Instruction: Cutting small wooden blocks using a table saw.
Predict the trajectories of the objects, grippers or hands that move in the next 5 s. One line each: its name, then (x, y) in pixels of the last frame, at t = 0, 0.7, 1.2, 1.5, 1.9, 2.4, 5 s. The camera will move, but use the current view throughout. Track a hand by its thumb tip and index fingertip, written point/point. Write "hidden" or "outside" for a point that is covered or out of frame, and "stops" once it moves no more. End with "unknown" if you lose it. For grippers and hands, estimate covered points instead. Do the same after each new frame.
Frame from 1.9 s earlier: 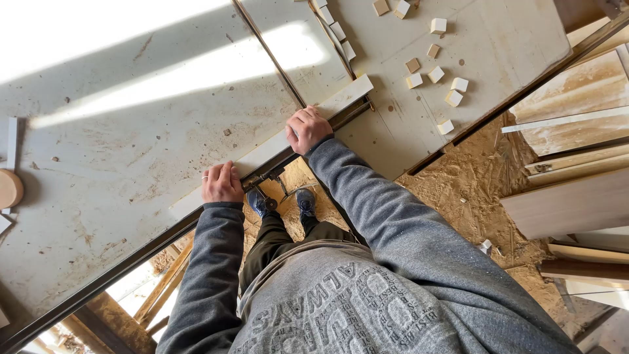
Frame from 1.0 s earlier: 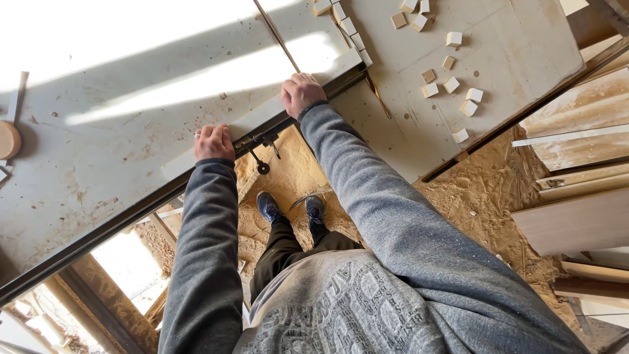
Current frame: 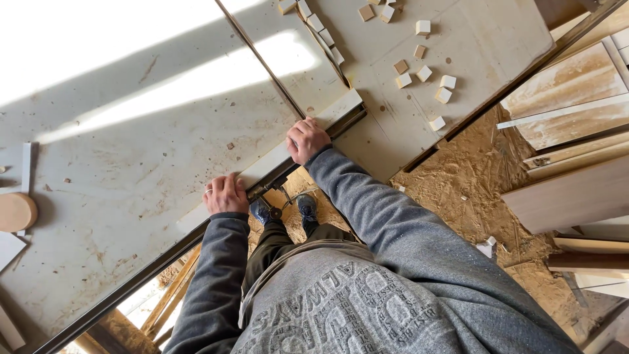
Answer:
long white wooden strip: (269, 160) (263, 160) (513, 225) (519, 162) (539, 128) (532, 83) hidden
sliding saw table with metal fence: (165, 148) (192, 175) stops
left hand: (240, 180)/(234, 174) (237, 184)/(225, 193) (342, 171)/(325, 151) (298, 186)/(288, 177) (286, 199)/(278, 195) (285, 198)/(281, 196) (288, 191)/(285, 191)
right hand: (288, 138)/(292, 137) (319, 148)/(331, 145) (469, 186)/(472, 184) (496, 134)/(499, 133) (531, 103)/(533, 106) (514, 47)/(517, 48) unknown

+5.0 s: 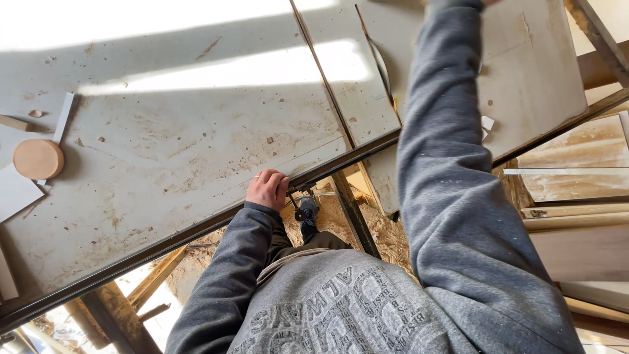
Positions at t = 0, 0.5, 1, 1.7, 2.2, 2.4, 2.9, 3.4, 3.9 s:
long white wooden strip: hidden hidden (293, 178) (263, 201) (290, 193) (300, 189) (306, 190) (309, 195) (305, 186)
sliding saw table with metal fence: (192, 123) (192, 123) (192, 123) (192, 123) (192, 123) (192, 123) (192, 123) (192, 123) (209, 170)
left hand: (287, 179)/(284, 178) (282, 187)/(271, 176) (245, 210)/(232, 187) (229, 221)/(229, 207) (254, 203)/(257, 195) (265, 202)/(265, 193) (276, 207)/(271, 194) (273, 214)/(269, 200) (266, 207)/(265, 193)

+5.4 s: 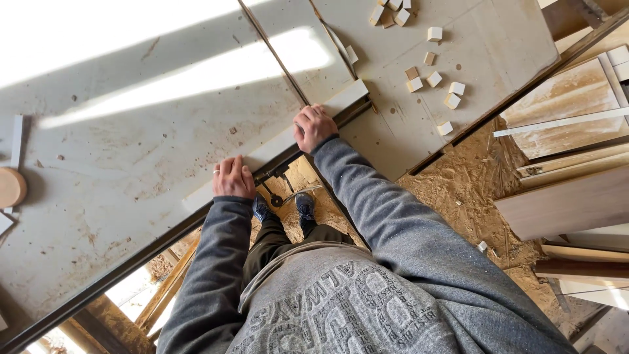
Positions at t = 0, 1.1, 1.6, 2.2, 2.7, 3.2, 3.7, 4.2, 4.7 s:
long white wooden strip: (276, 146) (293, 152) (284, 130) (265, 106) (280, 134) (286, 151) (294, 144) (293, 121) (274, 98)
sliding saw table with metal fence: (167, 133) (184, 138) (181, 123) (162, 103) (174, 122) (176, 139) (184, 133) (186, 112) (170, 93)
small white wooden block: (351, 54) (351, 54) (351, 54) (344, 27) (350, 36) (350, 36) (350, 36) (350, 36) (340, 5)
small white wooden block: hidden hidden hidden (356, 41) (360, 52) (360, 52) (360, 52) (360, 52) (350, 19)
left hand: (242, 168)/(240, 157) (253, 179)/(251, 166) (243, 158)/(243, 147) (227, 131)/(227, 122) (244, 160)/(243, 148) (245, 180)/(244, 166) (250, 174)/(249, 161) (246, 154)/(247, 140) (232, 124)/(233, 116)
right hand: (299, 124)/(300, 122) (309, 136)/(309, 134) (301, 110)/(303, 109) (282, 84)/(284, 83) (299, 115)/(301, 113) (301, 136)/(302, 132) (304, 131)/(305, 127) (305, 106)/(305, 104) (288, 79)/(289, 77)

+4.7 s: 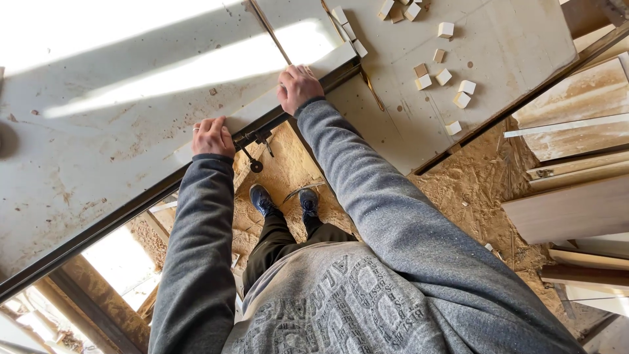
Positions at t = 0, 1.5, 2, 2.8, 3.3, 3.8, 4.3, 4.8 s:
long white wooden strip: (266, 104) (288, 149) (283, 123) (268, 98) (282, 144) (297, 152) (292, 130) (275, 96)
sliding saw table with metal fence: (155, 92) (169, 131) (166, 109) (153, 87) (160, 126) (173, 137) (171, 117) (157, 89)
small white wooden block: (349, 31) (342, 22) (342, 22) (342, 22) (342, 22) (342, 22) (342, 22) outside
left hand: (220, 128)/(222, 119) (235, 181)/(239, 164) (228, 154)/(233, 138) (217, 127)/(222, 114) (231, 173)/(234, 157) (239, 186)/(247, 167) (232, 167)/(240, 147) (218, 133)/(227, 116)
right hand: (281, 86)/(283, 84) (297, 137)/(299, 135) (293, 109)/(296, 108) (278, 83)/(282, 83) (295, 129)/(297, 128) (300, 144)/(302, 140) (296, 121)/(298, 119) (282, 84)/(284, 83)

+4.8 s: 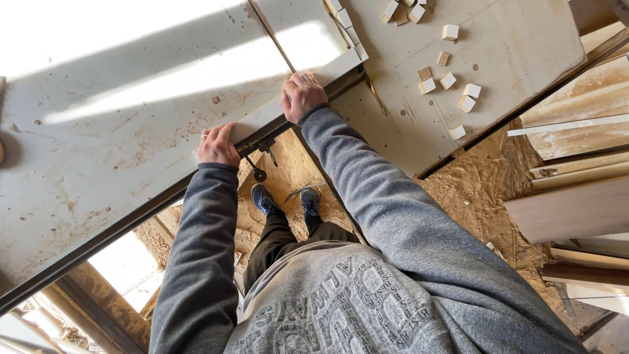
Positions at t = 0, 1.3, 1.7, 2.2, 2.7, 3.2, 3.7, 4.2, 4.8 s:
long white wooden strip: (278, 104) (293, 152) (298, 148) (289, 128) (270, 96) (276, 104) (290, 148) (298, 141) (283, 111)
sliding saw table with metal fence: (160, 100) (165, 139) (167, 139) (158, 123) (143, 95) (143, 104) (155, 144) (164, 140) (146, 111)
left hand: (222, 142)/(231, 125) (235, 188)/(240, 170) (235, 189)/(243, 169) (224, 168)/(233, 152) (209, 134)/(219, 118) (218, 143)/(225, 127) (230, 185)/(234, 168) (229, 187)/(238, 167) (213, 158)/(223, 140)
right hand: (285, 93)/(287, 92) (296, 146)/(299, 143) (295, 143)/(298, 138) (287, 121)/(290, 120) (273, 84)/(275, 85) (277, 95)/(281, 96) (292, 139)/(295, 138) (289, 141)/(291, 139) (276, 110)/(278, 112)

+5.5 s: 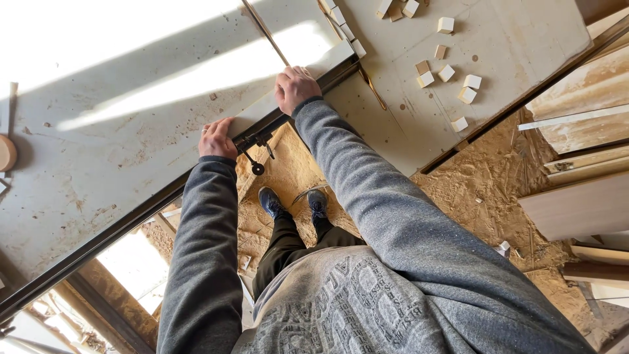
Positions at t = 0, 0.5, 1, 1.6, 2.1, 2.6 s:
long white wooden strip: (281, 92) (301, 129) (310, 141) (401, 140) (516, 64) (552, 8)
sliding saw table with metal fence: (157, 96) (174, 133) (189, 155) stops
left hand: (221, 137)/(230, 120) (243, 169)/(251, 151) (278, 168)/(266, 157) (308, 170)/(297, 162) (294, 177)/(288, 167) (274, 185)/(267, 178)
right hand: (279, 85)/(282, 87) (301, 121)/(304, 122) (310, 135)/(311, 131) (341, 165)/(343, 147) (452, 67)/(466, 52) outside

